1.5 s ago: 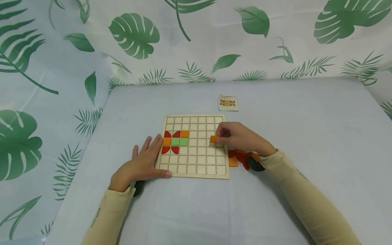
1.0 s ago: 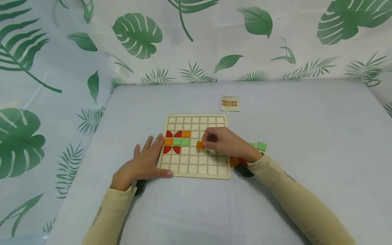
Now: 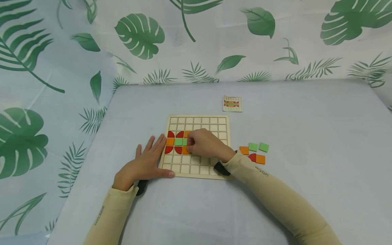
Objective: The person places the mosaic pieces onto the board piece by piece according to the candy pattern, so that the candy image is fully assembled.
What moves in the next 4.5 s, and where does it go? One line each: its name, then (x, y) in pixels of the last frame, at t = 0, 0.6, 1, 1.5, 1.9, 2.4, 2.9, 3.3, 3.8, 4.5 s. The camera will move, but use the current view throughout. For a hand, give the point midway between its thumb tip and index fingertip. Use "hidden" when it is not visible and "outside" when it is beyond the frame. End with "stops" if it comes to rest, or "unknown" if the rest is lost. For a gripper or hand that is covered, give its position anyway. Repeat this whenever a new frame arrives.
orange square tile: (244, 150) (244, 150) (244, 150) (244, 150) (244, 150) (244, 150) (244, 150) (244, 150) (243, 146) (240, 141)
right hand: (195, 149) (195, 148) (196, 149) (197, 152) (201, 154) (212, 148) (236, 138) (246, 146) (248, 147) (245, 141)

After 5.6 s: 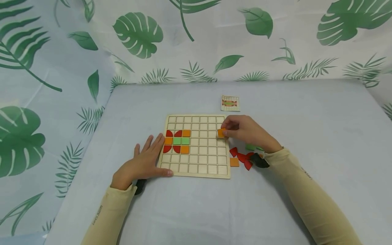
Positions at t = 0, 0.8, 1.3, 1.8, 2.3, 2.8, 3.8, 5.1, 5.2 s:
orange square tile: (222, 133) (204, 136) (197, 133) stops
right hand: (230, 132) (212, 135) (206, 132) (204, 132) (203, 132) (202, 133) (209, 140) (255, 143) (255, 144)

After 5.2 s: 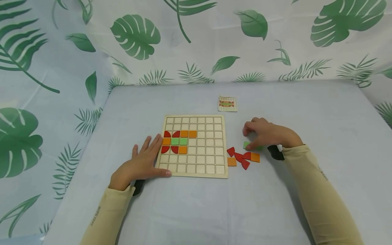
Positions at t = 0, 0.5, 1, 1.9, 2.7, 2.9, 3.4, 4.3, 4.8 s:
green square tile: (247, 145) (244, 139) (241, 134) (214, 130) (194, 139) (192, 140) stops
right hand: (252, 143) (250, 140) (245, 135) (222, 129) (203, 138) (201, 139) (200, 140) (202, 139) (207, 139)

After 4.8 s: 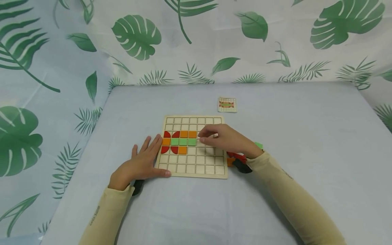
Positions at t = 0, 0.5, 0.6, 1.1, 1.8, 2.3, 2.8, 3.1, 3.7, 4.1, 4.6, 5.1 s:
orange square tile: (230, 162) (230, 162) (230, 162) (230, 162) (231, 161) (226, 150) (221, 139) (215, 138) (203, 143) (197, 146) (194, 146) (192, 149)
right hand: (207, 140) (211, 146) (214, 145) (229, 151) (237, 162) (236, 155) (227, 137) (222, 136) (210, 142) (205, 144) (203, 146) (201, 148)

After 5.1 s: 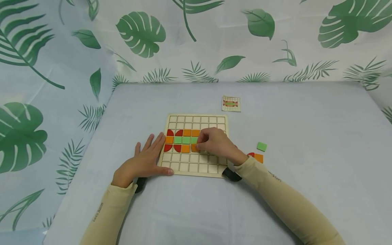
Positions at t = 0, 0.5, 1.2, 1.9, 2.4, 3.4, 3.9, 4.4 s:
red quarter-circle tile: (235, 150) (235, 150) (235, 150) (235, 150) (235, 150) (232, 145) (224, 136) (218, 131)
right hand: (204, 147) (204, 148) (207, 148) (226, 144) (240, 146) (240, 145) (233, 138) (227, 134)

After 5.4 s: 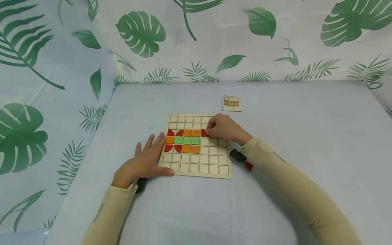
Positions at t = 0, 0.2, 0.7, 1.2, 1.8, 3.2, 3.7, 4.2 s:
green square tile: hidden hidden (264, 146) hidden hidden (258, 141) (244, 137) (234, 133)
right hand: (214, 133) (214, 134) (215, 133) (216, 134) (236, 135) (262, 142) (252, 136) (243, 132)

